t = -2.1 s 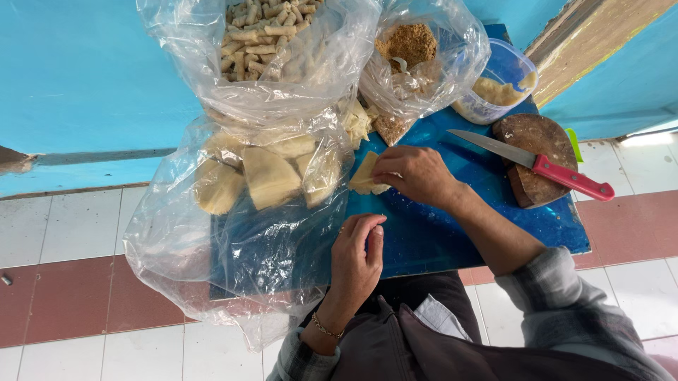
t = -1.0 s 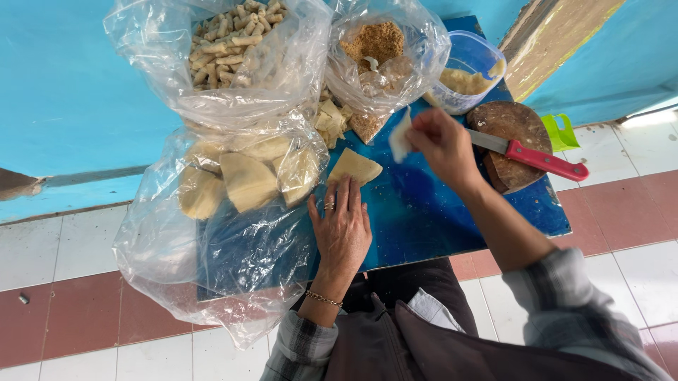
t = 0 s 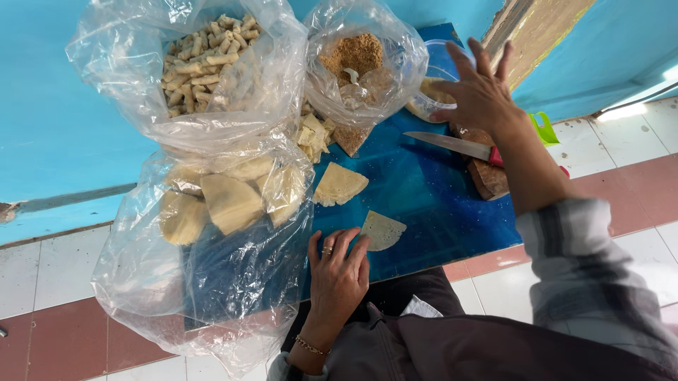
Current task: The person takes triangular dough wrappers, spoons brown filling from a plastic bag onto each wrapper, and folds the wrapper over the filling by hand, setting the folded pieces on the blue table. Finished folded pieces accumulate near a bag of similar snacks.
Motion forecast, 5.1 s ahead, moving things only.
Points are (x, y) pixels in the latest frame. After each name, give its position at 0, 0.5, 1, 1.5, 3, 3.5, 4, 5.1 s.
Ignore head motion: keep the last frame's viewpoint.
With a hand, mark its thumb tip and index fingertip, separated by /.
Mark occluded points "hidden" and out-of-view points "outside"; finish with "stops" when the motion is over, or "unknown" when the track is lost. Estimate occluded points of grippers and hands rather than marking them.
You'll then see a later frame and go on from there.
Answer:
small cream plastic spoon: (355, 81) (355, 81) (355, 81) (355, 81) (355, 81) (355, 81) hidden (368, 74)
right hand: (430, 120)/(434, 90) (426, 123)/(428, 103) (419, 199)/(394, 197) (399, 230)/(366, 218) (411, 232)/(375, 221) (370, 76)/(371, 71) (365, 70)/(362, 72) (387, 78)/(380, 71)

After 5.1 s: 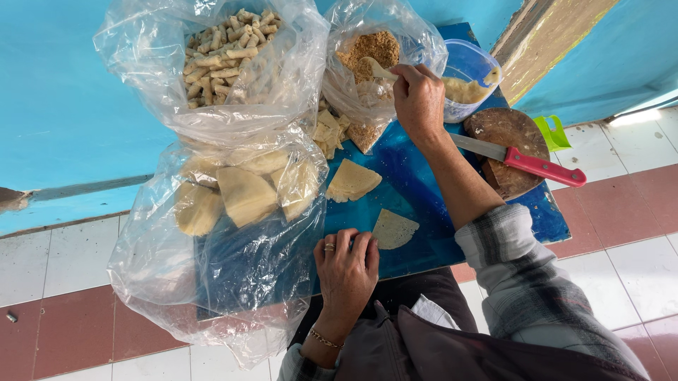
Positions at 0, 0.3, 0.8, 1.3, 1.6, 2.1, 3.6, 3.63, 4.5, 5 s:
small cream plastic spoon: (383, 72) (398, 82) (412, 216) (405, 224) (406, 224) (406, 222) (404, 222) (404, 222) (405, 220) (414, 205)
left hand: (375, 243)/(368, 238) (373, 241)/(368, 236) (382, 238)/(364, 198) (385, 242)/(372, 198) (384, 242)/(373, 200) (383, 242)/(373, 201) (381, 243)/(373, 203) (381, 243)/(373, 203) (374, 241)/(367, 221) (379, 239)/(375, 233)
right hand: (402, 76)/(394, 69) (422, 89)/(412, 80) (443, 217)/(431, 210) (445, 227)/(426, 219) (447, 224)/(429, 219) (443, 224)/(429, 218) (437, 231)/(428, 221) (438, 229)/(428, 221) (443, 222)/(430, 218) (448, 202)/(437, 197)

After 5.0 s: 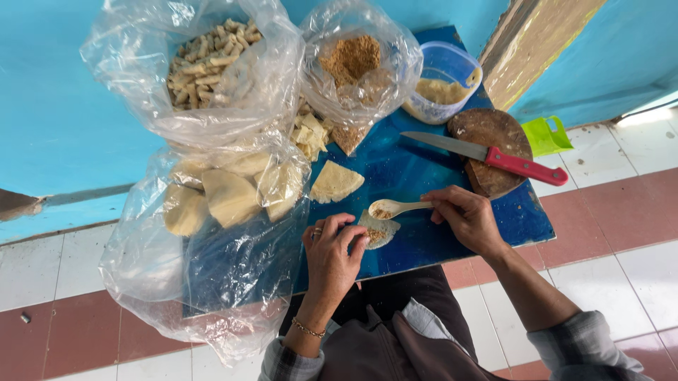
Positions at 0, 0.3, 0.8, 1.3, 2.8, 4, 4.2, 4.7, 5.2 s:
small cream plastic spoon: (403, 206) (399, 113) (384, 108) (385, 150) (354, 78) stops
left hand: (367, 240)/(363, 234) (378, 240)/(377, 229) (360, 245)/(350, 241) (357, 247)/(350, 240) (359, 244)/(353, 241) (359, 239)/(352, 239) (369, 241)/(361, 229) (368, 253)/(370, 240) (364, 235)/(362, 233)
right hand: (437, 203)/(425, 199) (443, 117)/(432, 115) (389, 145)/(388, 130) (385, 159)/(396, 153) (409, 172)/(384, 156) (393, 230)/(399, 222) (387, 239)/(390, 225) (383, 257)/(377, 234) (372, 235)/(376, 228)

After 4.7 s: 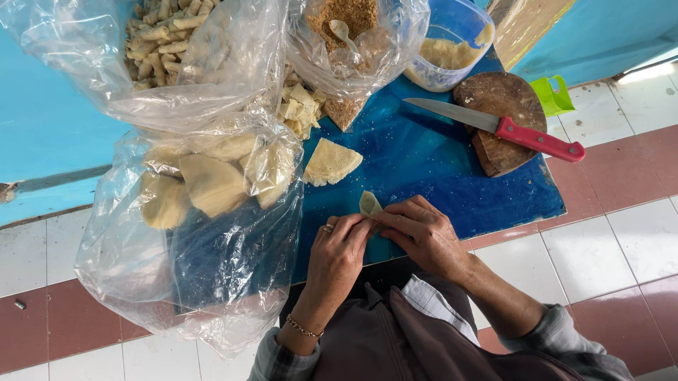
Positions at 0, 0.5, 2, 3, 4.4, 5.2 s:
triangular dough wrapper: (370, 207) (366, 207) (368, 202) (366, 197) (333, 225) (322, 232)
left hand: (368, 234)/(370, 221) (363, 215)/(361, 213) (365, 211)/(363, 207) (367, 205)/(364, 195) (345, 227)/(342, 213) (325, 236)/(317, 220)
right hand: (384, 237)/(377, 215) (371, 215)/(375, 207) (370, 208)/(372, 198) (380, 201)/(374, 193) (352, 228)/(347, 214) (351, 221)/(354, 213)

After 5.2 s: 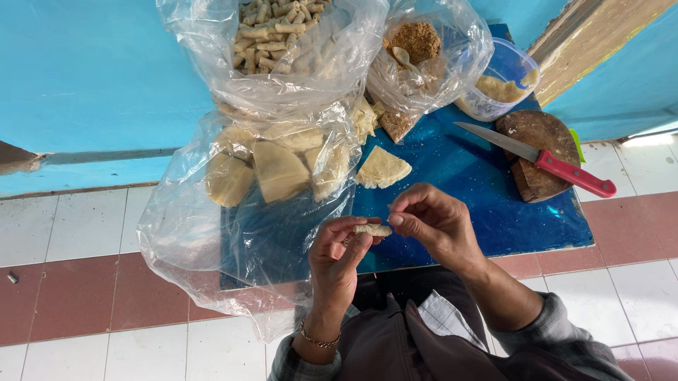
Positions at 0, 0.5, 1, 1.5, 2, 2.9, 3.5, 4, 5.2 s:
triangular dough wrapper: (372, 229) (356, 224) (359, 225) (396, 221) (402, 222) (398, 220) (401, 226) (403, 231) (394, 248)
left hand: (366, 236)/(360, 220) (351, 230)/(344, 211) (356, 229)/(349, 212) (393, 225)/(390, 210) (398, 225)/(395, 210) (394, 222)/(391, 208) (396, 229)/(394, 212) (396, 233)/(395, 219) (394, 258)/(374, 223)
right hand: (396, 225)/(399, 217) (405, 109)/(406, 68) (468, 107)/(477, 87) (475, 117)/(478, 103) (471, 114)/(475, 101) (466, 149)/(462, 126) (424, 236)/(410, 223) (427, 236)/(413, 222) (398, 261)/(417, 235)

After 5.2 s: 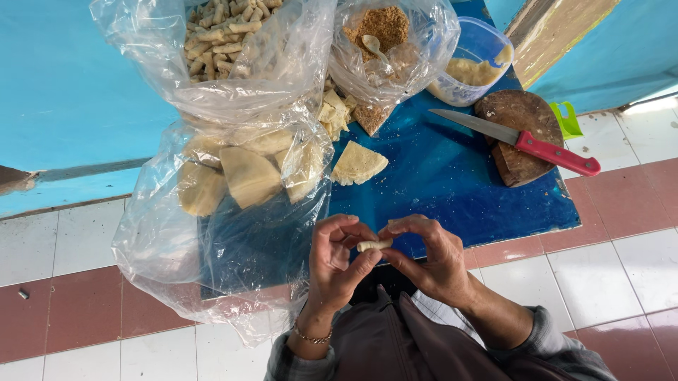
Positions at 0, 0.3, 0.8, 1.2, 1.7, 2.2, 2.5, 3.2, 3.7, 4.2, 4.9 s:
triangular dough wrapper: (374, 244) (368, 247) (297, 137) (226, 28) stops
triangular dough wrapper: hidden hidden hidden hidden (353, 158) (397, 163) (395, 204) (402, 209) stops
left hand: (375, 254)/(353, 221) (374, 250)/(361, 225) (344, 246)/(303, 217) (363, 236)/(364, 225) (370, 205)/(364, 178) (357, 206)/(357, 180) (377, 231)/(382, 208) (392, 242)/(391, 222) stops
right hand: (381, 256)/(396, 229) (379, 260)/(377, 231) (341, 181)/(322, 159) (344, 152)/(341, 139) (361, 155)/(361, 148) (408, 172)/(400, 163) (411, 219)/(400, 201) (458, 115)/(466, 82) (472, 94)/(470, 70) (473, 108)/(478, 84) (430, 209)/(398, 197)

